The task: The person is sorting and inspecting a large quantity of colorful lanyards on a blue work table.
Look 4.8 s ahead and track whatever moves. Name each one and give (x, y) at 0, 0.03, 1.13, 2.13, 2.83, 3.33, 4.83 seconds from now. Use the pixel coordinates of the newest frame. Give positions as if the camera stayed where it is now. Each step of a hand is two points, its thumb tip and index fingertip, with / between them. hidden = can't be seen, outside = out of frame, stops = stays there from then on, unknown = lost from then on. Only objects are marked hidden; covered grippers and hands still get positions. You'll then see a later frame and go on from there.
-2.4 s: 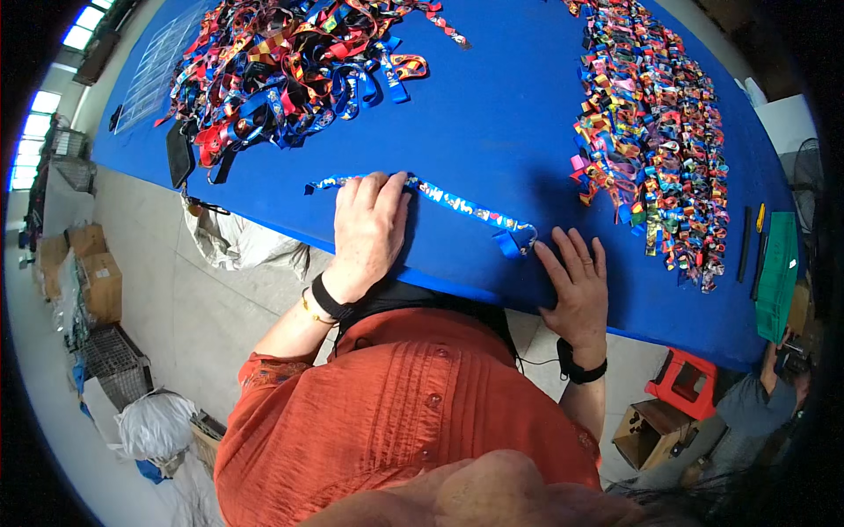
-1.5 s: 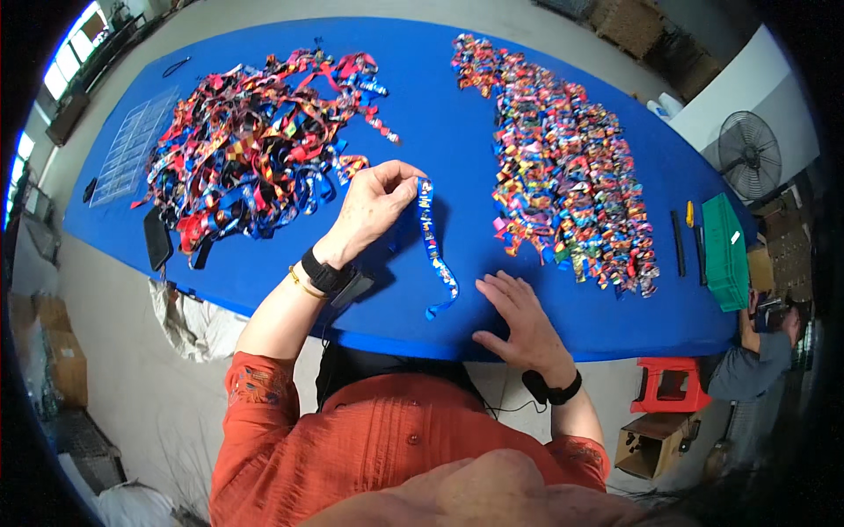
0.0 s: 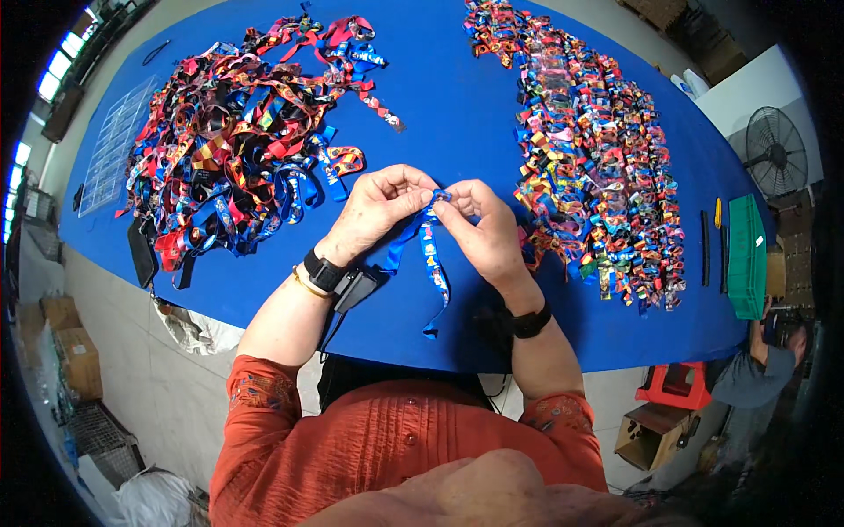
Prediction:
blue printed lanyard: (429, 215) (428, 216) (418, 203) (406, 180) (422, 200) (422, 199) (426, 181)
left hand: (426, 195)/(432, 188) (426, 196)/(432, 188) (411, 181)/(411, 177) (379, 153)/(381, 155) (413, 201)/(406, 197) (408, 203)/(405, 198) (398, 165)/(394, 162)
right hand: (439, 206)/(447, 202) (438, 206)/(446, 202) (419, 226)/(425, 219) (439, 215)/(437, 184) (445, 204)/(445, 181) (443, 204)/(444, 181) (461, 185)/(465, 183)

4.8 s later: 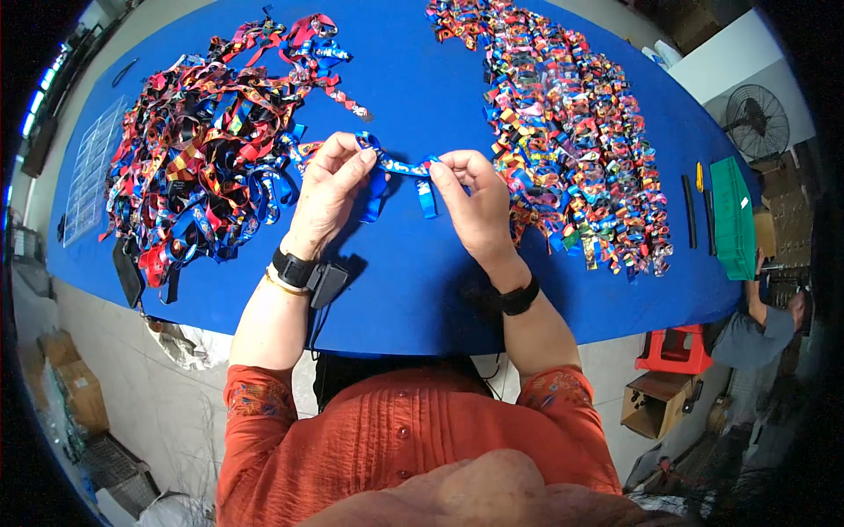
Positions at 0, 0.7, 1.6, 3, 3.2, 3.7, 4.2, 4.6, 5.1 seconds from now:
blue printed lanyard: (398, 167) (404, 169) (401, 167) (405, 204) (407, 201) (406, 200) (405, 205) (408, 214) (419, 208)
left hand: (369, 154)/(365, 151) (372, 154)/(368, 135) (363, 158)/(366, 144) (386, 193)/(381, 185) (391, 192)/(387, 183) (396, 191)/(396, 186) (403, 189)/(406, 184) (409, 199)/(410, 193) (418, 231)/(432, 203)
right hand: (433, 168)/(438, 166) (440, 172)/(451, 163) (446, 168)/(462, 150) (436, 175)/(447, 152) (430, 178)/(440, 156) (417, 189)/(425, 165) (415, 189)/(421, 168) (416, 185)/(417, 179) (444, 163)/(443, 159)

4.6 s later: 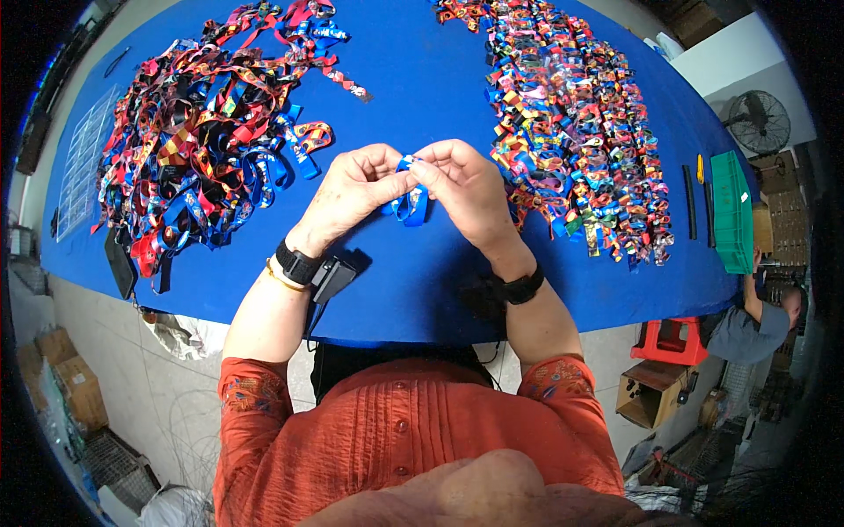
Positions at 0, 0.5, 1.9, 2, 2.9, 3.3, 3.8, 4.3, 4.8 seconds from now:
blue printed lanyard: (409, 196) (421, 190) (423, 188) (423, 188) (424, 184) (414, 176) (420, 185) (412, 181) (411, 168)
left hand: (410, 180)/(411, 174) (420, 213)/(434, 185) (414, 173)/(420, 184) (413, 176)/(417, 185) (412, 187)/(413, 190) (407, 168)/(402, 173) (412, 180)/(406, 186) (413, 175)/(401, 176) (391, 150)/(388, 156)
right hand: (418, 166)/(419, 160) (447, 144)/(446, 140) (431, 155)/(429, 152) (430, 155)/(428, 151) (432, 158)/(446, 128) (429, 160)/(442, 131) (426, 161)/(431, 141) (423, 159)/(426, 148) (446, 144)/(447, 148)

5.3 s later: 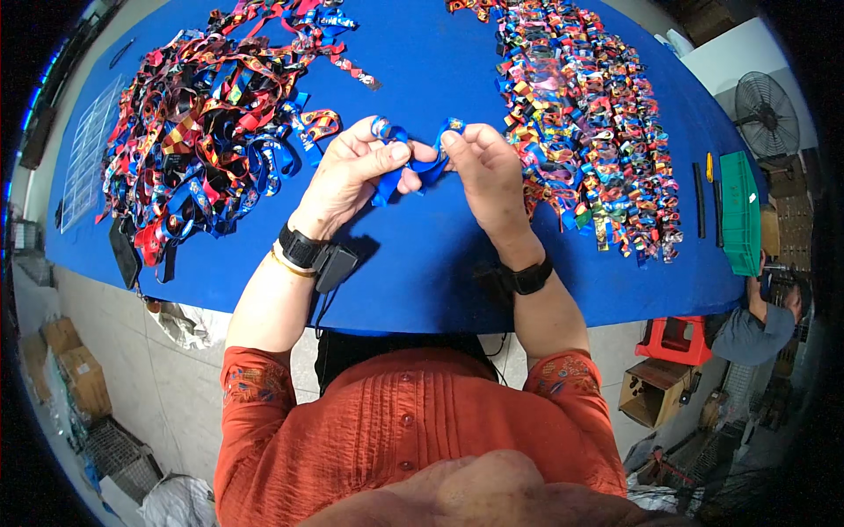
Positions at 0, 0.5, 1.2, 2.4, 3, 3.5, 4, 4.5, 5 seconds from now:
left hand: (401, 144)/(400, 142) (412, 152)/(413, 141) (425, 169)/(405, 160) (403, 147)/(402, 146) (397, 144)/(411, 159) (407, 154)/(416, 140) (417, 158)/(421, 155) (409, 145)/(411, 142) (415, 157)/(415, 147)
right hand: (447, 137)/(450, 145) (443, 142)/(443, 143) (428, 161)/(427, 160) (438, 147)/(445, 134) (437, 146)/(447, 128) (431, 152)/(441, 131) (423, 164)/(431, 135) (425, 159)/(421, 164) (421, 162)/(424, 172)

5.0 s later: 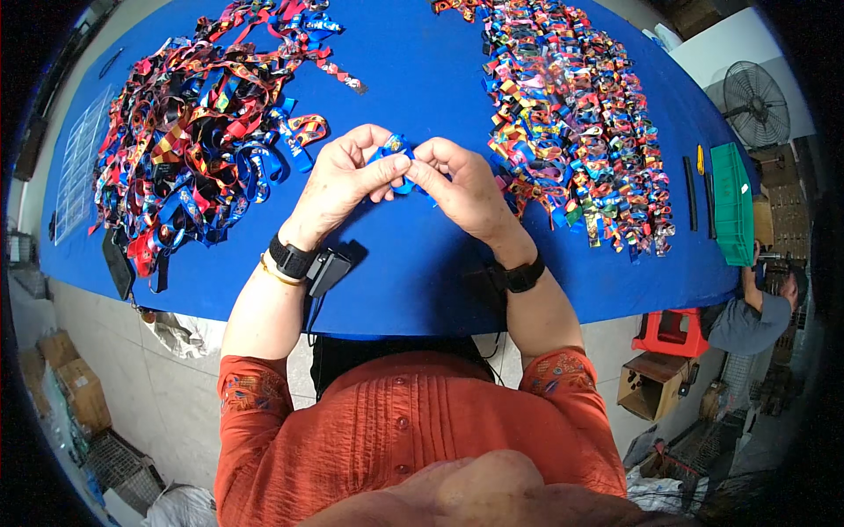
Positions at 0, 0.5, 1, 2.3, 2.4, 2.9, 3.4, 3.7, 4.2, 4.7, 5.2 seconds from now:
blue printed lanyard: (401, 161) (414, 185) (407, 167) (392, 156) (398, 160) (402, 168) (401, 171) (400, 169) (401, 163) (407, 169) (406, 173)
left hand: (403, 160)/(402, 150) (419, 181)/(416, 177) (404, 156)/(400, 155) (388, 153)/(377, 150) (391, 160)/(377, 156) (397, 174)/(376, 164) (398, 181)/(378, 169) (401, 178)/(382, 168) (400, 171)/(380, 167) (400, 174)/(385, 172) (397, 172)/(386, 172)
right hand: (409, 165)/(413, 175) (418, 151)/(413, 167) (421, 150)/(419, 146) (413, 170)/(410, 154) (410, 172)/(411, 149) (406, 179)/(410, 146) (403, 185)/(406, 153) (404, 181)/(407, 152) (414, 161)/(407, 154) (423, 162)/(402, 163) (419, 168)/(405, 168)

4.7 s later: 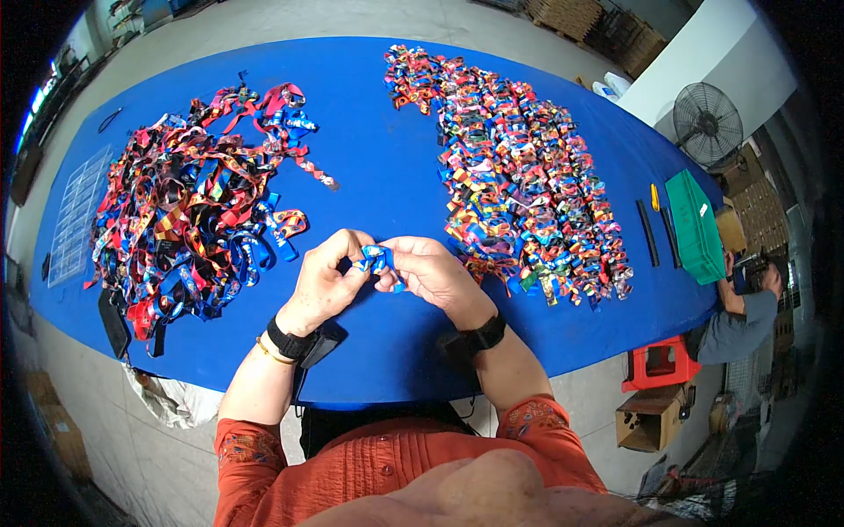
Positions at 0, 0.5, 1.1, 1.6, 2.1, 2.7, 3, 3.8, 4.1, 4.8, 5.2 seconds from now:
left hand: (369, 262)/(356, 262) (366, 261)/(357, 262) (373, 281)/(362, 279) (356, 262)/(366, 258) (344, 224)/(362, 234) (345, 225)/(361, 226) (371, 253)/(378, 254) (364, 254)/(369, 253) (365, 258)/(371, 260) (372, 262)/(372, 269) (373, 261)/(374, 263)
right hand: (388, 251)/(370, 253) (385, 256)/(373, 257) (390, 246)/(385, 251) (401, 228)/(403, 226) (400, 231)/(402, 218) (400, 232)/(399, 220) (392, 239)/(393, 224) (388, 246)/(391, 242) (385, 248)/(380, 236) (385, 251)/(383, 249) (384, 247)/(382, 244)

